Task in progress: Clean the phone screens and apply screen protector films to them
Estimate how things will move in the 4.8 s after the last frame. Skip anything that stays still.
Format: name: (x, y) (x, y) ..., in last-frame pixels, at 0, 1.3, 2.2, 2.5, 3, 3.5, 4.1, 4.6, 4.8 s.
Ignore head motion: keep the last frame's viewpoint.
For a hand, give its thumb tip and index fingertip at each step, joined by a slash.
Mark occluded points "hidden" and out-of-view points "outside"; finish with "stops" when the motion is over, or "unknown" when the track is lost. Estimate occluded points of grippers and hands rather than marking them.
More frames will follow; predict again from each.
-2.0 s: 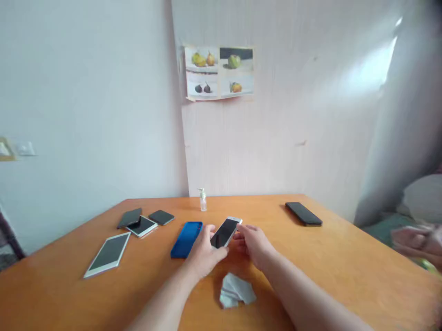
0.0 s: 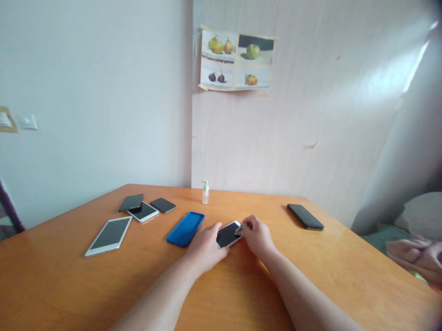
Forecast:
small cleaning wipe: (240, 231) (224, 238) (219, 241) (225, 238) (237, 227) (232, 229) (221, 244) (226, 250) (243, 241)
left hand: (226, 250)/(224, 227) (220, 253)/(217, 234) (222, 251)/(217, 228) (224, 253)/(218, 225) (224, 257)/(219, 226) (225, 256)/(218, 224) (226, 253)/(219, 226) (227, 254)/(221, 232) (227, 258)/(220, 234)
right hand: (246, 228)/(243, 226) (225, 243)/(221, 239) (220, 245)/(215, 239) (225, 241)/(222, 235) (235, 233)/(235, 226) (231, 235)/(229, 228) (223, 250)/(218, 243) (230, 255)/(223, 246) (245, 245)/(237, 241)

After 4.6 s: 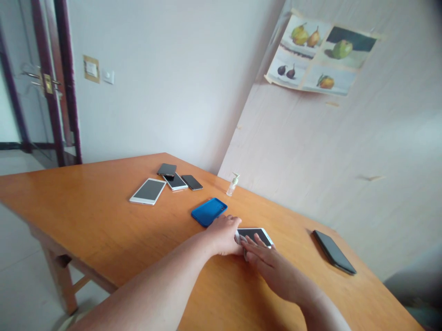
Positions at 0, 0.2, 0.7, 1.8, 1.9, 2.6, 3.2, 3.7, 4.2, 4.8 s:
small cleaning wipe: (243, 246) (261, 245) (266, 247) (254, 235) (244, 237) (253, 231) (263, 230) (261, 229) (260, 227) (256, 228)
left hand: (245, 251)/(242, 227) (244, 254)/(241, 229) (243, 254)/(242, 230) (247, 252)/(242, 230) (248, 249)/(241, 231) (245, 250)/(242, 228) (244, 251)/(242, 226) (244, 250)/(241, 224) (243, 249)/(242, 214) (244, 248)/(241, 215)
right hand: (250, 254)/(242, 241) (265, 250)/(256, 242) (269, 249)/(259, 244) (255, 242)/(250, 235) (249, 243)/(241, 235) (255, 236)/(251, 230) (262, 233)/(260, 228) (260, 232)/(257, 227) (258, 231)/(256, 226) (254, 234)/(251, 228)

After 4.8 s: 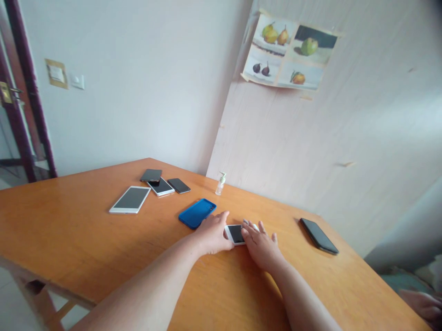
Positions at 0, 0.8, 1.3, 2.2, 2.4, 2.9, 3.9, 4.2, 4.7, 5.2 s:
small cleaning wipe: (245, 224) (242, 229) (242, 232) (236, 238) (246, 240) (248, 239) (243, 228) (236, 230) (254, 224) (255, 224)
left hand: (233, 245)/(229, 214) (232, 242)/(231, 221) (231, 242)/(232, 226) (229, 243)/(231, 226) (229, 243)/(232, 225) (229, 243)/(231, 224) (230, 244)/(232, 226) (231, 243)/(233, 227) (234, 240)/(229, 220) (231, 240)/(225, 230)
right hand: (243, 230)/(241, 224) (242, 240)/(237, 230) (244, 243)/(237, 235) (241, 251)/(232, 240) (250, 246)/(241, 239) (251, 245)/(243, 241) (242, 233)/(236, 228) (238, 235)/(230, 228) (253, 229)/(249, 223) (255, 228)/(249, 223)

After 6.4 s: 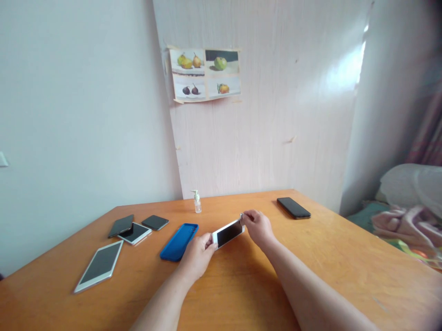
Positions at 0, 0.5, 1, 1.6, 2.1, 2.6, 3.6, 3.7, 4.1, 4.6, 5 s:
small cleaning wipe: (242, 221) (240, 219) (242, 221) (231, 228) (236, 226) (242, 221) (220, 234) (217, 236) (238, 223) (242, 219) (228, 226)
right hand: (245, 215)/(243, 217) (242, 218)/(238, 222) (244, 217)/(240, 220) (233, 226)/(228, 228) (239, 222)/(236, 226) (245, 218)/(241, 223) (225, 232)/(221, 233) (223, 234)/(218, 234) (241, 219)/(238, 223) (245, 216)/(242, 221) (230, 225)/(227, 230)

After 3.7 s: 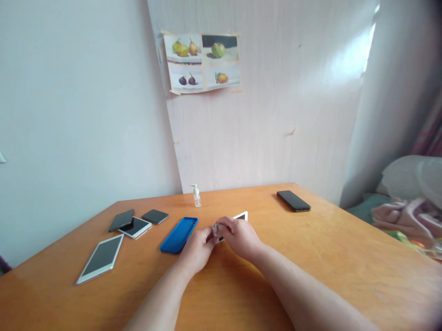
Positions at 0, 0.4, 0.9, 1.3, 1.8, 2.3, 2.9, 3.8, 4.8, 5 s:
small cleaning wipe: (215, 229) (237, 216) (241, 212) (227, 220) (244, 213) (239, 221) (238, 216) (232, 230) (220, 232) (219, 236)
right hand: (221, 227)/(217, 227) (240, 213)/(237, 216) (244, 210)/(241, 215) (229, 219)/(226, 223) (244, 214)/(245, 217) (239, 220)/(243, 223) (241, 217)/(241, 219) (235, 227)/(236, 228) (226, 233)/(224, 233) (227, 236)/(224, 236)

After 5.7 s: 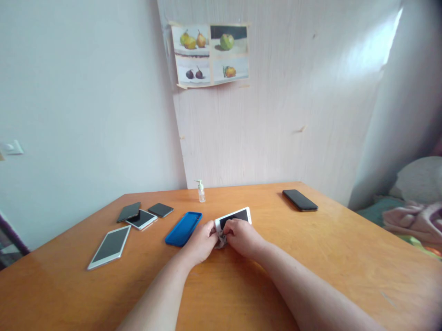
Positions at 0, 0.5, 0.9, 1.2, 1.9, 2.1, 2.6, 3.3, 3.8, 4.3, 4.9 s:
small cleaning wipe: (222, 241) (225, 239) (235, 233) (236, 228) (233, 222) (233, 221) (238, 217) (242, 211) (245, 210) (253, 207) (250, 213)
right hand: (230, 235)/(226, 237) (228, 242)/(227, 239) (239, 228)/(238, 228) (238, 228)/(239, 228) (236, 223)/(237, 225) (235, 221)/(235, 224) (238, 218)/(238, 221) (244, 210)/(243, 213) (247, 213)/(246, 215) (255, 204)/(255, 206) (250, 209)/(251, 211)

